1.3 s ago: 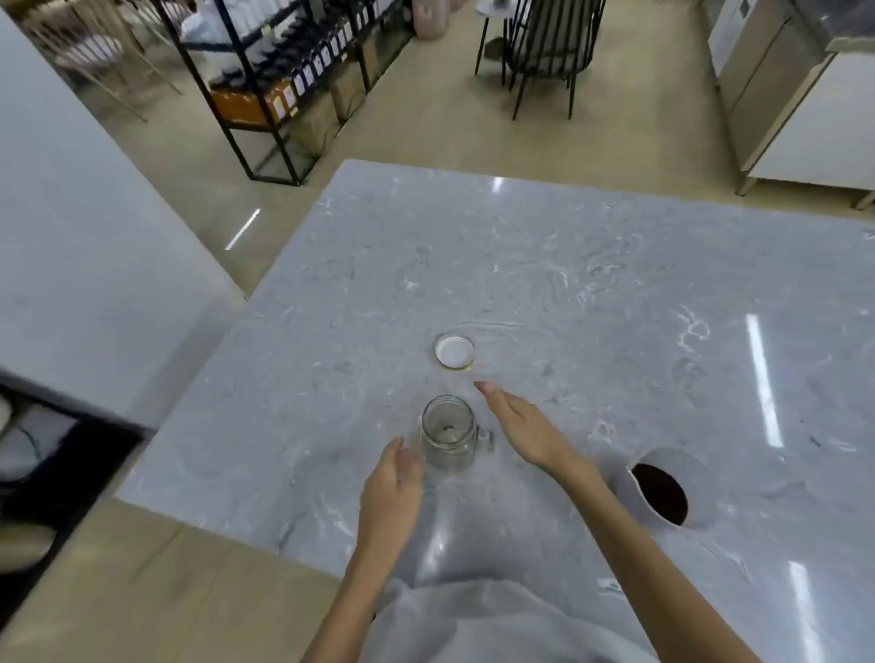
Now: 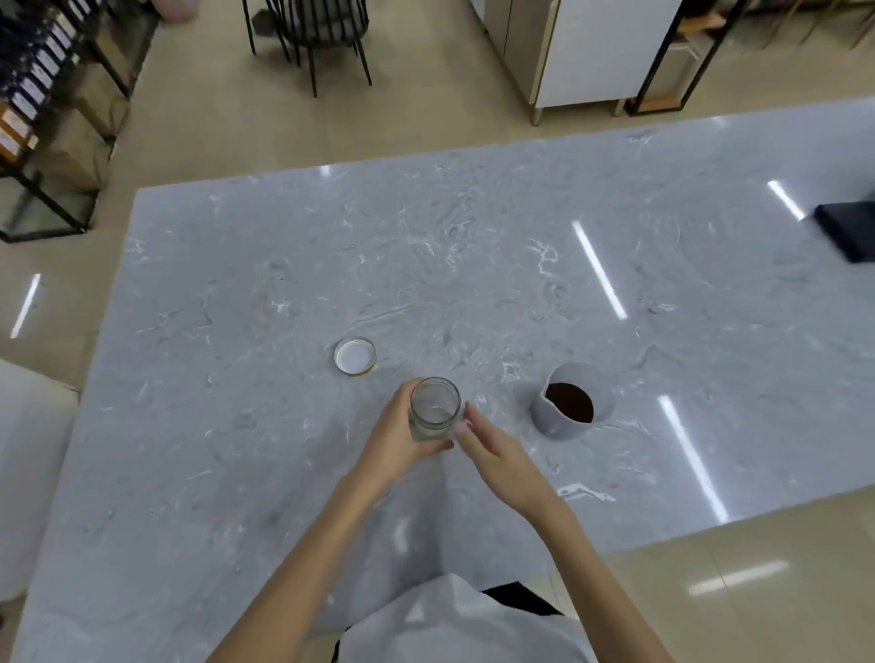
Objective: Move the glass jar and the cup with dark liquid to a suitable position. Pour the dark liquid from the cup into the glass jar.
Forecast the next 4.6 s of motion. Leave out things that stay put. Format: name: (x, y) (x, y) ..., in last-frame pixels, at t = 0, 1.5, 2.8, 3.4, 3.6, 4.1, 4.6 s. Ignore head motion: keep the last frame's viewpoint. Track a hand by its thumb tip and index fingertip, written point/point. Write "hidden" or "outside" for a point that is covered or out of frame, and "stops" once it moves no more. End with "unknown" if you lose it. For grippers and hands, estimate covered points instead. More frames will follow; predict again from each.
glass jar with handle: (433, 409) (450, 410) (496, 312) (547, 185) (558, 168) (565, 132) (582, 117)
translucent plastic measuring cup: (571, 401) (584, 362) (626, 259) (720, 28) outside outside outside
left hand: (458, 445)/(433, 385) (474, 442)/(446, 385) (533, 336)/(496, 269) (590, 204)/(539, 125) (606, 180)/(546, 114) (627, 138)/(554, 82) (646, 121)/(572, 61)
right hand: (458, 421)/(463, 396) (570, 392)/(592, 330) (620, 302)/(604, 199) (690, 103)/(597, 19) (692, 70)/(583, 7) (673, 3)/outside outside

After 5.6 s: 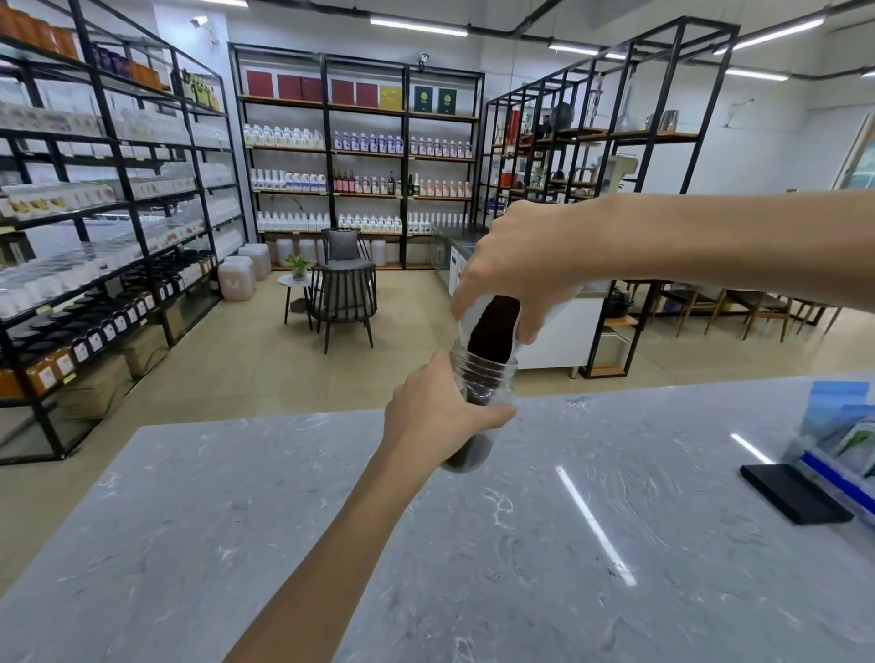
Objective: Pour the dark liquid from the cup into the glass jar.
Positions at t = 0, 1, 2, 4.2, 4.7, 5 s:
glass jar with handle: (476, 405) (476, 402) (477, 397) (451, 372) (451, 378) (451, 387)
left hand: (514, 405)/(464, 370) (515, 404)/(463, 369) (517, 399)/(467, 364) (488, 360)/(439, 341) (488, 368)/(434, 347) (489, 377)/(438, 359)
right hand: (544, 370)/(486, 331) (509, 340)/(443, 310) (507, 338)/(438, 302) unknown

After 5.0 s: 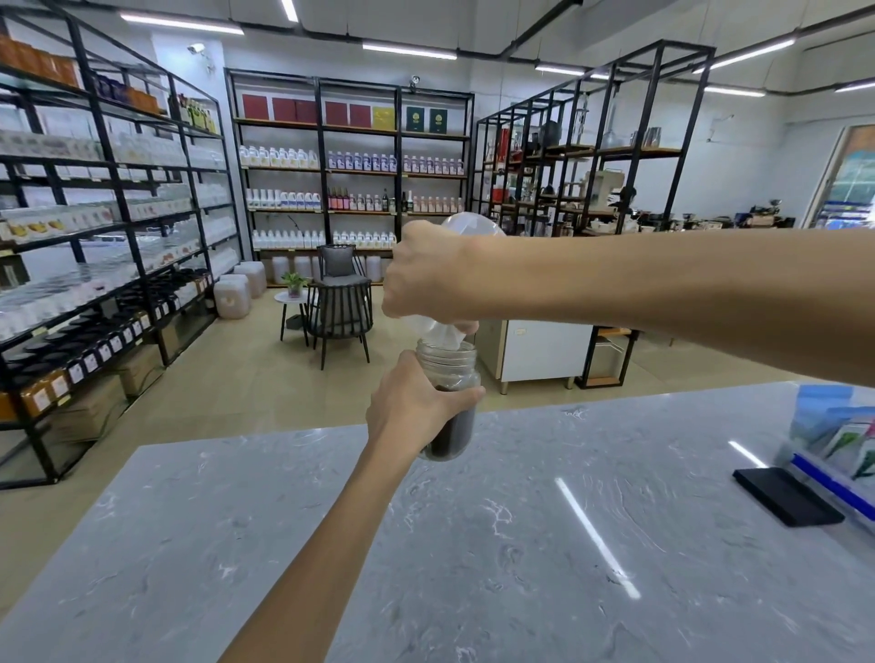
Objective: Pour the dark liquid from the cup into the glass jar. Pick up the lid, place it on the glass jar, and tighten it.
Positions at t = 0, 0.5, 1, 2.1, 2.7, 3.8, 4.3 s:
glass jar with handle: (447, 398) (454, 397) (429, 438) outside stops
translucent plastic measuring cup: hidden (470, 273) (472, 360) outside outside stops
gold metal jar lid: hidden hidden hidden (297, 630) (297, 630) (307, 627) (325, 595)
left hand: (483, 387)/(433, 371) (488, 392)/(437, 370) (463, 435)/(419, 402) outside outside (323, 644)/(304, 621) (328, 557)/(343, 594)

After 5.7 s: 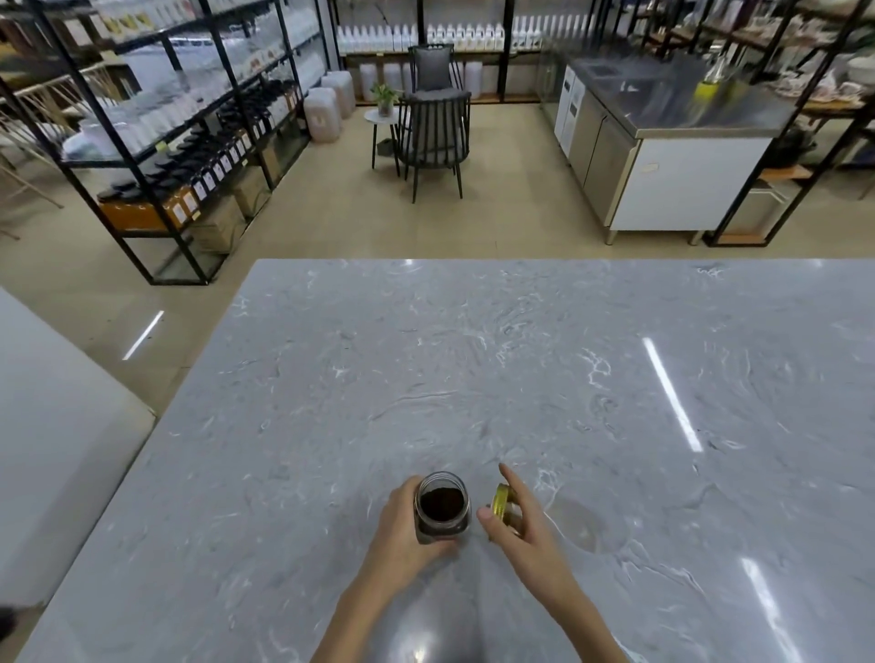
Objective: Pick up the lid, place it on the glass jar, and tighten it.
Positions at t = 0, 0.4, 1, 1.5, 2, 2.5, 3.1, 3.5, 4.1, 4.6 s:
glass jar with handle: (442, 509) (435, 516) (431, 523) (433, 525) (435, 523) (431, 522) (425, 526) (425, 543) (420, 554) (422, 565)
gold metal jar lid: (503, 504) (454, 499) (442, 510) (442, 512) (446, 509) (445, 510) (441, 503) (437, 525) stops
left hand: (466, 543)/(435, 485) (472, 540)/(443, 478) (467, 551)/(444, 489) (464, 550)/(439, 489) (471, 552)/(442, 486) (469, 552)/(449, 490) (469, 550)/(442, 486) (463, 566)/(450, 507) (439, 557)/(444, 544) (457, 547)/(451, 520)
right hand: (478, 512)/(497, 465) (449, 523)/(428, 467) (438, 525)/(411, 485) (439, 526)/(409, 488) (450, 530)/(412, 498) (438, 539)/(421, 494) (428, 525)/(432, 462) (421, 530)/(414, 512) (417, 518)/(422, 521) (423, 517)/(426, 519)

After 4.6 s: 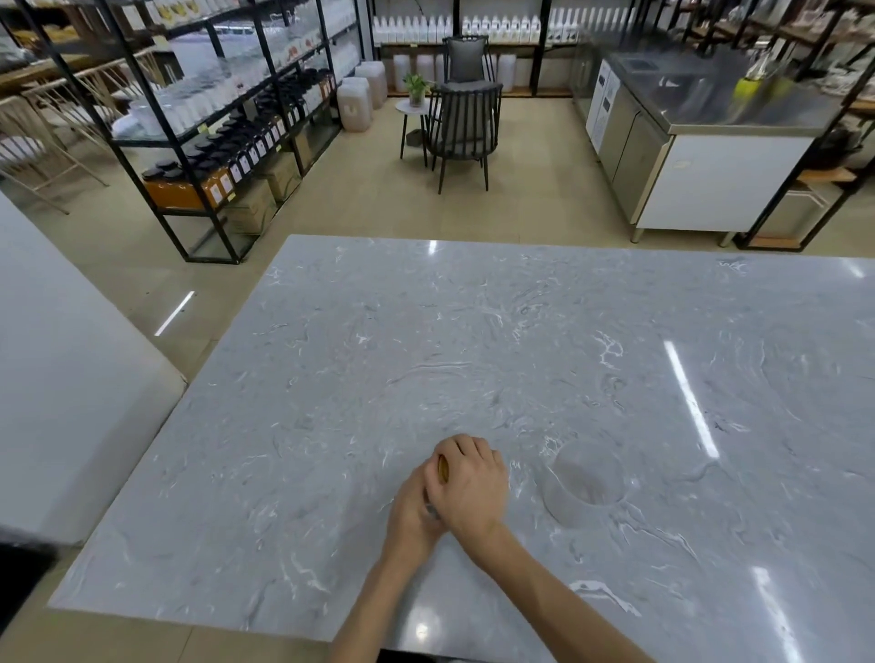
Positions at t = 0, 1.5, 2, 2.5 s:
glass jar with handle: (431, 504) (474, 374) (472, 294) (467, 307)
translucent plastic measuring cup: (584, 481) (554, 373) (550, 295) (565, 321)
gold metal jar lid: (446, 469) (467, 362) (466, 284) (461, 295)
left hand: (464, 491)/(460, 468) (493, 386)/(467, 343) (484, 307)/(466, 272) (487, 320)/(459, 277)
right hand: (434, 462)/(437, 465) (535, 397)/(544, 348) (541, 308)/(545, 269) (548, 331)/(556, 279)

